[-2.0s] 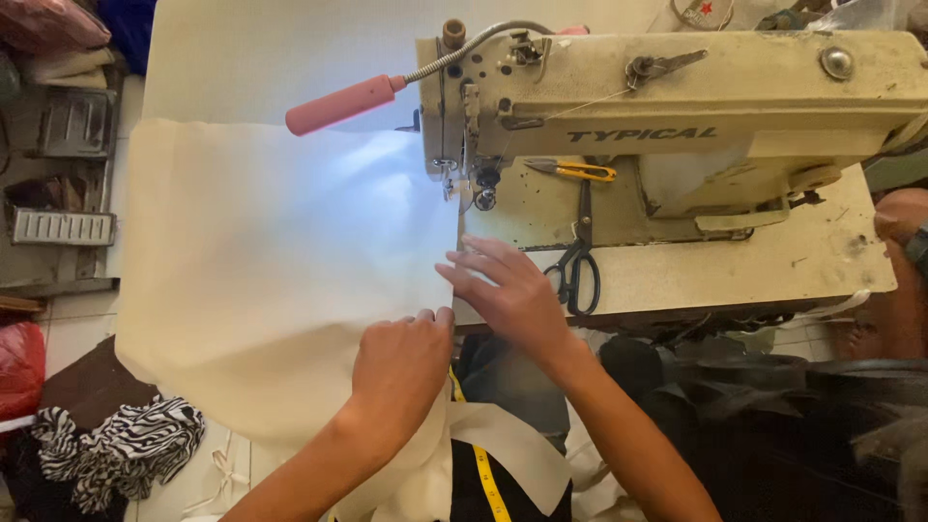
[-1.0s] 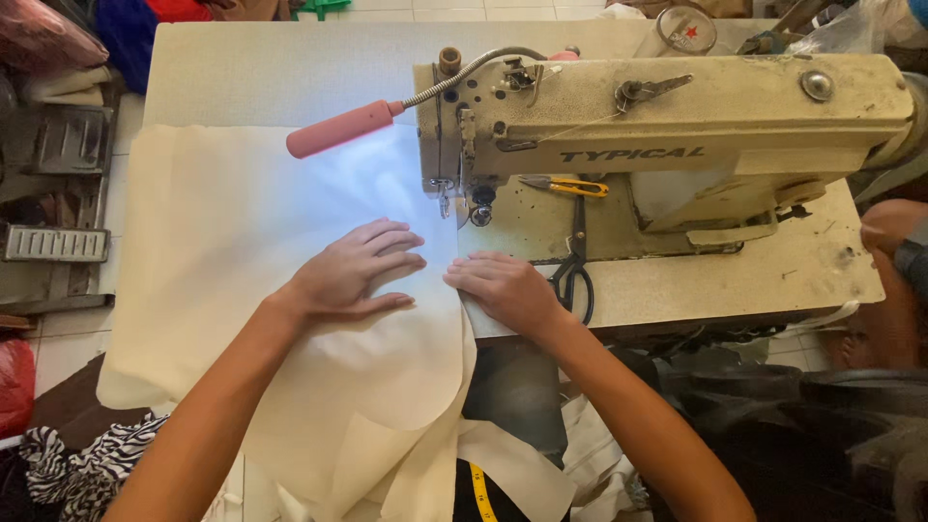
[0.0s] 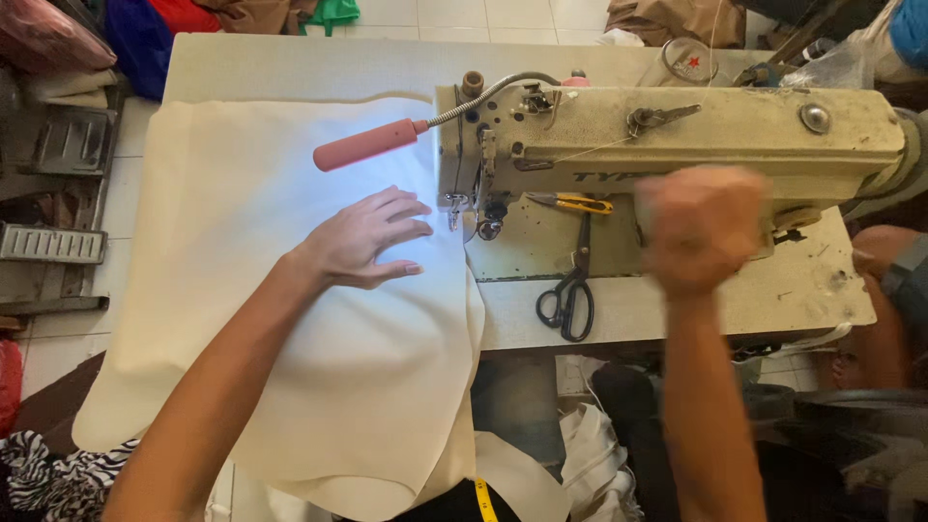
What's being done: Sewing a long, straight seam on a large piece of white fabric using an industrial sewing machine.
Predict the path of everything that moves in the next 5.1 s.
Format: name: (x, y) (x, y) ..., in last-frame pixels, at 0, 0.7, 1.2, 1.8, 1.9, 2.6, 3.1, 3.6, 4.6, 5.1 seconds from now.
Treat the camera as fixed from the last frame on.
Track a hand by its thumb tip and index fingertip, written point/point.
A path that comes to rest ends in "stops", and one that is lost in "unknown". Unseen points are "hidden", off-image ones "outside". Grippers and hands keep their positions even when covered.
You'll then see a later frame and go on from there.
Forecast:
large white fabric piece: (297, 297) (301, 290) (295, 292) (298, 316) (305, 317) (233, 338) (256, 320) (260, 291) (302, 289) (294, 271)
left hand: (424, 267)/(429, 231) (421, 265)/(428, 230) (417, 264)/(421, 227) (437, 512)/(404, 478) (428, 504)/(402, 488) outside (313, 507)/outside outside/(461, 514) unknown
right hand: (654, 197)/(647, 198) (839, 236)/(899, 207) (758, 248)/(819, 219) (427, 467)/(417, 431) (418, 471)/(428, 447) (296, 516)/(315, 501) (403, 302)/(382, 288) (402, 256)/(392, 247) (460, 346)/(450, 343) (462, 346)/(447, 345)

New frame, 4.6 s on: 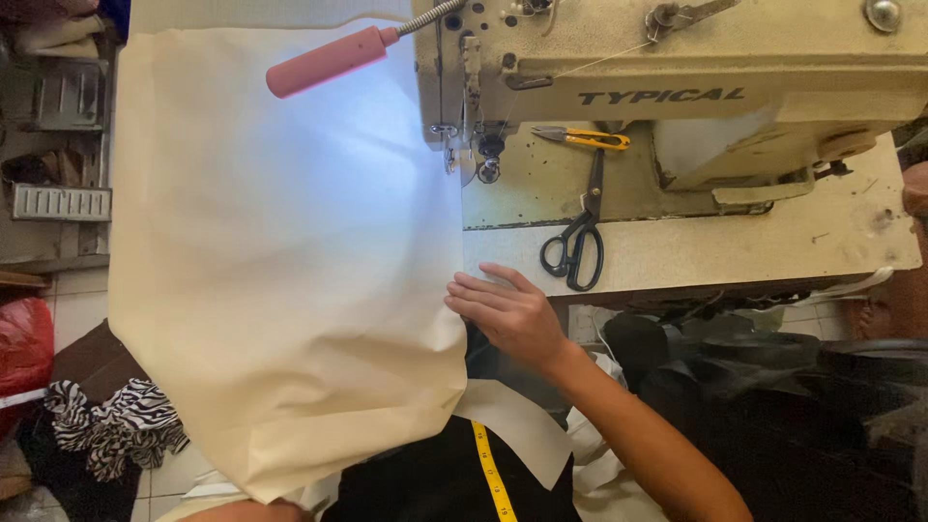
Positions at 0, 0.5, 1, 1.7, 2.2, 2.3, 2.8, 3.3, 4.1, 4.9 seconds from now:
large white fabric piece: (283, 246) (274, 227) (280, 209) (278, 172) (263, 166) (260, 179) (300, 146) (294, 148) (274, 210) (268, 222)
right hand: (457, 305)/(445, 302) (459, 306)/(443, 304) (459, 280)/(448, 282) (453, 215)/(448, 213) (534, 206)/(531, 195) (722, 128)/(708, 117) outside (904, 156)/outside (513, 305)/(489, 263) (437, 346)/(442, 340)

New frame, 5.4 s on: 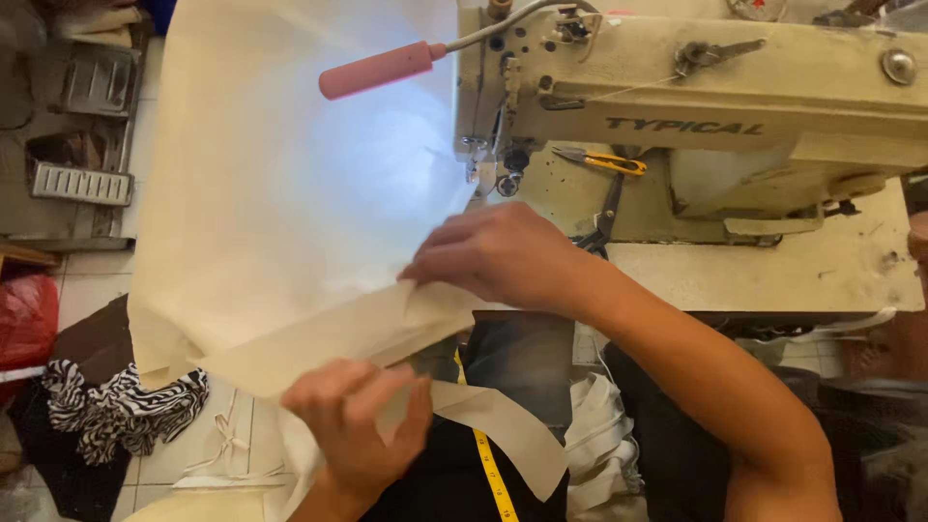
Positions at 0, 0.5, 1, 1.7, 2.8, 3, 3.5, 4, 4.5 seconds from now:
large white fabric piece: (304, 196) (311, 187) (315, 182) (302, 177) (304, 189) (300, 184) (310, 164) (305, 124) (305, 107)
left hand: (437, 365)/(407, 351) (436, 355)/(453, 335) (450, 441)/(425, 429) (446, 349)/(425, 360) (451, 327)/(449, 290) (442, 318)/(457, 276) (433, 301)/(460, 259) (434, 256)/(462, 213) (434, 227)/(461, 185)
right hand: (425, 275)/(409, 281) (465, 324)/(448, 322) (474, 347)/(455, 345) (472, 245)/(462, 225) (477, 301)/(466, 298) (479, 299)/(468, 299) (480, 281)/(472, 280) (476, 235)/(475, 233) (473, 220)/(473, 215)

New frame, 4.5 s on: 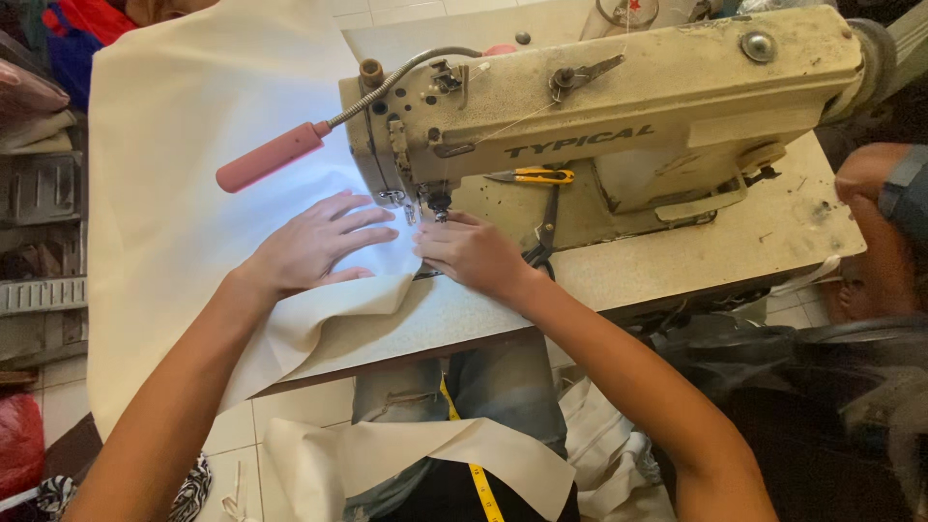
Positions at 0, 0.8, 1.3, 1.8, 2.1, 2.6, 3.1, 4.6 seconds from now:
large white fabric piece: (225, 196) (224, 228) (228, 237) (227, 224) (234, 219) (237, 217) (241, 227) (225, 229)
left hand: (376, 280)/(396, 234) (393, 329)/(398, 308) (397, 333)/(406, 319) (395, 362)/(378, 298) (400, 362)/(381, 319) (398, 297)/(405, 281) (406, 313)/(406, 314) (406, 309)/(408, 287)
right hand: (416, 263)/(415, 259) (415, 324)/(409, 319) (418, 324)/(412, 322) (414, 334)/(409, 329) (425, 338)/(419, 336) (421, 337)/(420, 337) (421, 339)/(424, 338) (420, 310)/(422, 307)

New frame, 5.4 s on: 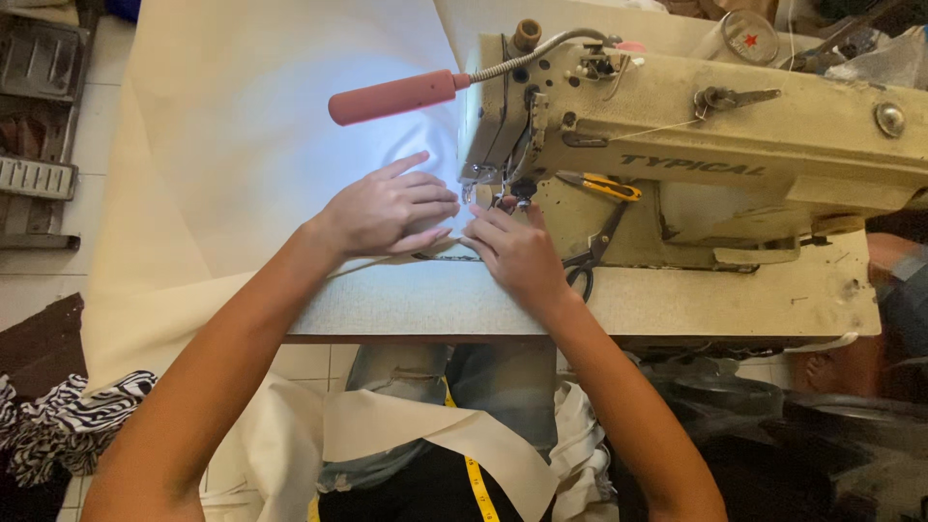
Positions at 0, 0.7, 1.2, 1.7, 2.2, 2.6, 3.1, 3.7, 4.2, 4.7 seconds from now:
large white fabric piece: (268, 167) (274, 143) (279, 139) (287, 140) (281, 150) (278, 148) (281, 145) stops
yellow thread snips: (602, 186) (602, 186) (602, 186) (602, 186) (602, 186) (581, 189) (553, 192) (517, 198) stops
left hand: (448, 236)/(452, 216) (449, 233)/(457, 215) (454, 228)/(458, 215) (460, 211)/(453, 208) (458, 204)/(457, 203) stops

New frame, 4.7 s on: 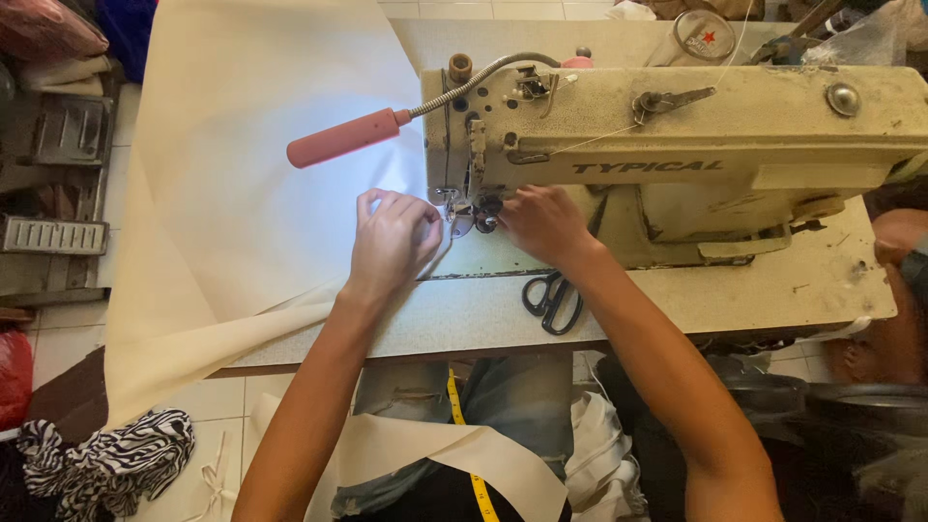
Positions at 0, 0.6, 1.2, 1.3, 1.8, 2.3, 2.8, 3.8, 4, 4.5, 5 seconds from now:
large white fabric piece: (268, 181) (263, 182) (260, 184) (264, 185) (258, 177) (238, 198) (239, 290) (237, 302) (243, 303) (265, 311) (284, 338)
yellow thread snips: (490, 212) (491, 209) (490, 209) (490, 210) (530, 221) (550, 213) stops
left hand: (436, 221)/(433, 224) (435, 222)/(431, 224) (434, 221)/(432, 223) (434, 221)/(432, 223) (430, 237)/(437, 228) (310, 278)/(275, 212) (350, 424)/(321, 367) (302, 434)/(291, 423) (313, 434)/(291, 418) (289, 444)/(284, 436) (486, 488)/(461, 485)
right hand: (504, 211)/(514, 222) (503, 209)/(512, 218) (508, 210)/(513, 220) (508, 211)/(513, 220) (530, 242)/(534, 204) (517, 351)/(524, 333) (383, 405)/(406, 374) (455, 340)/(476, 320) (395, 406)/(437, 382) (428, 426)/(433, 380) (488, 387)/(492, 376)

